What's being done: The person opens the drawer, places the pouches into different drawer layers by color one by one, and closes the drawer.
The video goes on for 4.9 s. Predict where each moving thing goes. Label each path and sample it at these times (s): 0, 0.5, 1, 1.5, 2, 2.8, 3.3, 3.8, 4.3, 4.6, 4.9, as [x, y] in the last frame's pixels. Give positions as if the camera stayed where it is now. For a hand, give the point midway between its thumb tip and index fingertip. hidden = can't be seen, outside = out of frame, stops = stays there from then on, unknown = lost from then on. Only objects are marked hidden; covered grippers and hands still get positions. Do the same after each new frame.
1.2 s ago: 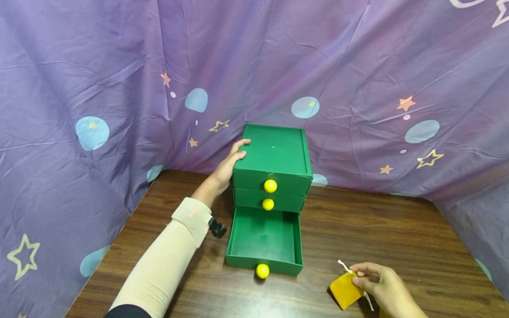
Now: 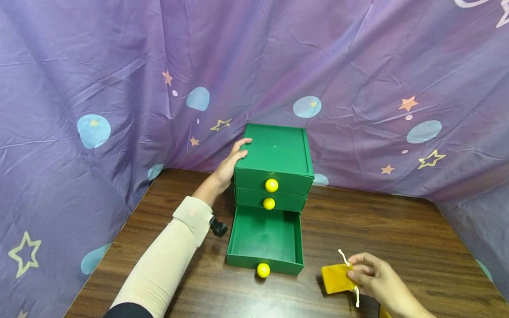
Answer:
yellow drawstring pouch: [338, 278] [334, 272] [328, 264] [318, 254] [306, 248] [287, 238] [276, 236] [266, 234] [257, 232] [254, 231] [251, 234]
right hand: [352, 267] [348, 260] [343, 251] [334, 243] [323, 236] [304, 231] [293, 230] [283, 230] [274, 227] [270, 227] [268, 228]

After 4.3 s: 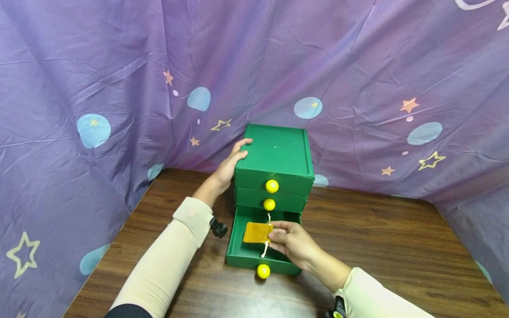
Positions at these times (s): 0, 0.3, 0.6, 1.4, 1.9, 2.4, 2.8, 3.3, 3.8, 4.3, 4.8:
yellow drawstring pouch: [258, 233] [254, 232] [251, 234] [245, 240] stops
right hand: [275, 228] [270, 228] [268, 229] [262, 229] [268, 223] [273, 224] [273, 224] [275, 223] [282, 223] [291, 226] [299, 228]

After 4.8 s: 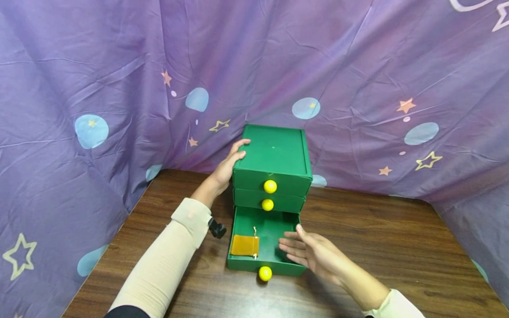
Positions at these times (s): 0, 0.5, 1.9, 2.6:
right hand: [297, 228] [308, 228] [349, 245] [373, 254]

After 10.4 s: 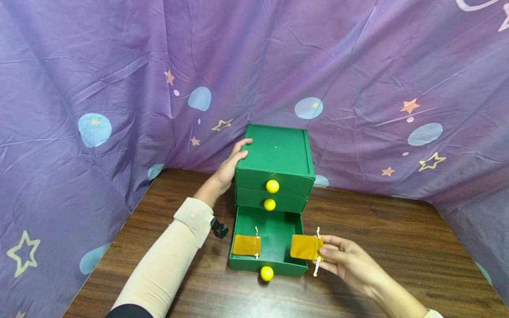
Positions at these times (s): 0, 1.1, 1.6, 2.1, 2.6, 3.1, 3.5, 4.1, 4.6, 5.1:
yellow drawstring pouch: [306, 247] [286, 242] [281, 242] [278, 244] stops
right hand: [321, 243] [299, 234] [292, 235] [291, 234] [295, 231] [296, 232] [297, 233] [294, 241] [291, 256] [291, 266]

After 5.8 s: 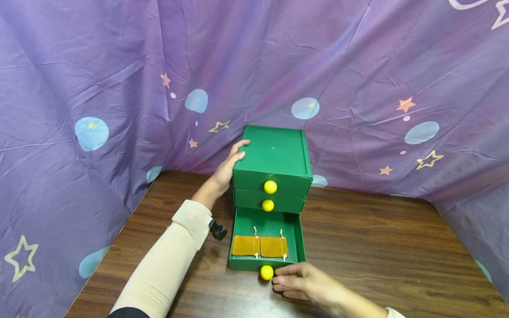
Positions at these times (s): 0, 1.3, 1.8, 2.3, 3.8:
green drawer with yellow knob: [267, 244] [266, 240] [266, 236] [265, 234] [266, 228]
right hand: [283, 274] [270, 265] [269, 260] [268, 256] [269, 245]

